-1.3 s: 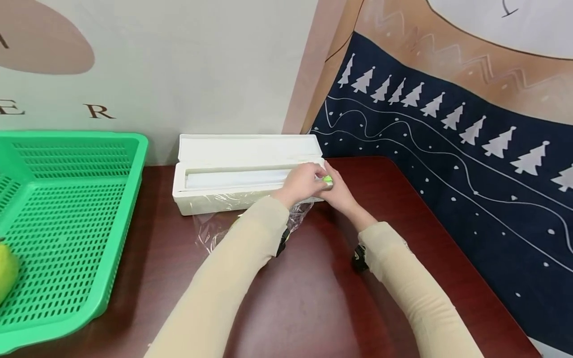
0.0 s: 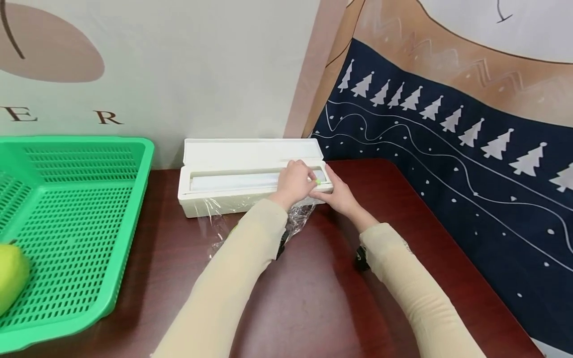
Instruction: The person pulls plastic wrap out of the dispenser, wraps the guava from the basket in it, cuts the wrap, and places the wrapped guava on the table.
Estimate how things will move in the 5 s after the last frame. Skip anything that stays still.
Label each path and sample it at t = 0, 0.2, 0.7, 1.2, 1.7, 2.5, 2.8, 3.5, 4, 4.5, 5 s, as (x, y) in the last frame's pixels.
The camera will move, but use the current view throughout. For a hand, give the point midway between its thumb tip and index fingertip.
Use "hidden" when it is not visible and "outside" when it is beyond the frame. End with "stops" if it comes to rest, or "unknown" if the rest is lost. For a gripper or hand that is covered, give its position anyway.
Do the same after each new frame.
small green slide cutter: (317, 183) (317, 183) (315, 183) (313, 182) (312, 182) (311, 183) (291, 184) (273, 185) (251, 187) (215, 187) (196, 187)
left hand: (308, 182) (307, 182) (305, 182) (302, 183) (301, 182) (299, 182) (282, 184) (263, 186) (240, 186) (201, 187) (183, 189)

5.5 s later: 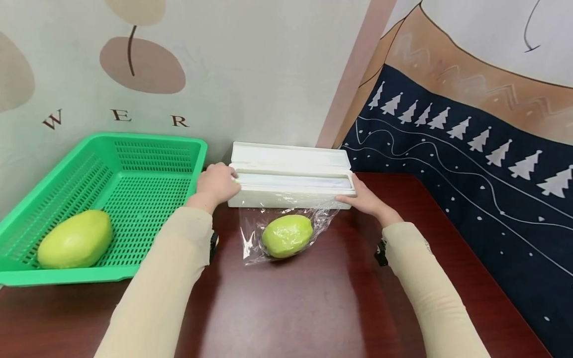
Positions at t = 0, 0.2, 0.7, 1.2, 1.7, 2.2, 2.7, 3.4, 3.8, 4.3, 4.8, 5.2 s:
left hand: (229, 181) (246, 188) (245, 191) (246, 192) (249, 189) (264, 199) (268, 222) (266, 217) (263, 212) (260, 212) (260, 213) (264, 221)
right hand: (334, 183) (336, 183) (330, 196) (328, 197) (328, 198) (323, 203) (320, 206) (313, 220) (313, 220) (306, 215) stops

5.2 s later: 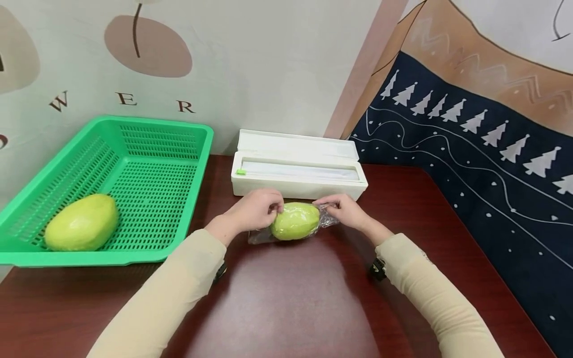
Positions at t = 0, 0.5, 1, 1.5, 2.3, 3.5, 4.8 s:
green guava: (295, 221) (297, 215) (296, 212) (294, 212) (296, 210) (296, 205) (298, 212)
clear plastic wrap sheet: (296, 220) (298, 215) (297, 213) (294, 213) (296, 210) (303, 207) (298, 212)
left hand: (270, 212) (276, 214) (276, 209) (276, 208) (285, 205) (281, 204) (286, 208)
right hand: (313, 206) (318, 207) (315, 201) (294, 208) (293, 204) (320, 209) (292, 211)

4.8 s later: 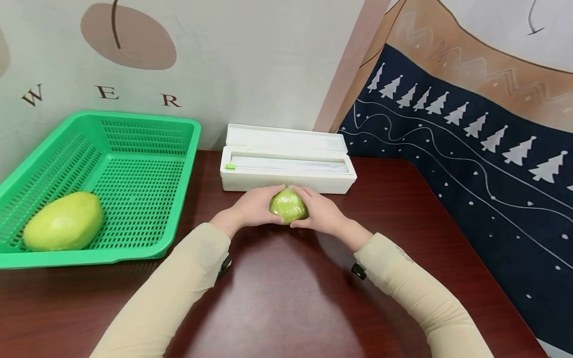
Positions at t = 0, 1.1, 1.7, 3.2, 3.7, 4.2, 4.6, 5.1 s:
green guava: (288, 206) (291, 208) (289, 209) (286, 213) (286, 219) (287, 224) (282, 223) (289, 217)
clear plastic wrap sheet: (288, 206) (288, 208) (286, 209) (286, 213) (286, 219) (287, 224) (282, 223) (289, 217)
left hand: (277, 203) (252, 206) (264, 202) (266, 210) (265, 215) (264, 226) (265, 212) (273, 209)
right hand: (282, 205) (287, 208) (285, 210) (292, 209) (292, 214) (297, 205) (292, 212) (293, 210)

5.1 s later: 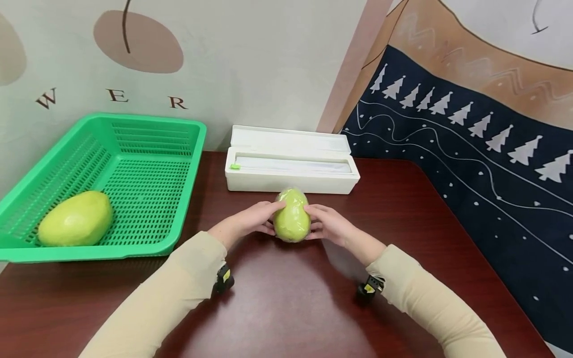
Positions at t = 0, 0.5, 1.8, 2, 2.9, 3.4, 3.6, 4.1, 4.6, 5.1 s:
green guava: (292, 216) (338, 195) (391, 189) (391, 189) (398, 192) stops
clear plastic wrap sheet: (292, 216) (338, 195) (391, 189) (391, 189) (398, 192) stops
left hand: (276, 208) (317, 196) (366, 199) (365, 200) (291, 169) (237, 159) (231, 161) (233, 167) (232, 165) (231, 162)
right hand: (296, 209) (337, 188) (383, 188) (382, 189) (372, 167) (344, 166) (339, 165) (336, 166) stops

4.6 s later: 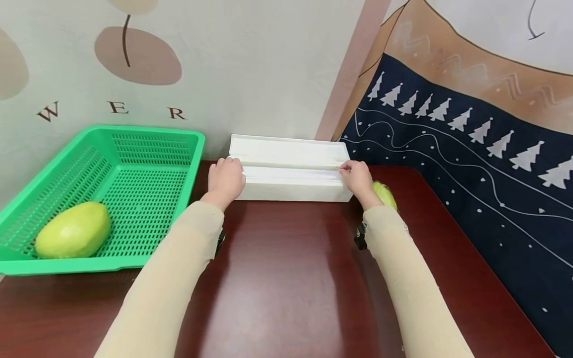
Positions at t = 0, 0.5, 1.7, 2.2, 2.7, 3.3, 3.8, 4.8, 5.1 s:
clear plastic wrap sheet: (292, 173) (290, 173) (291, 168) (292, 165) (293, 161) (297, 157) (300, 151) (300, 140) (299, 136)
left hand: (231, 172) (230, 170) (230, 150) (226, 144) (225, 137) (224, 128) (226, 120) (224, 95) (221, 87)
right hand: (334, 171) (332, 173) (335, 162) (341, 156) (349, 150) (358, 144) (368, 135) (378, 112) (383, 105)

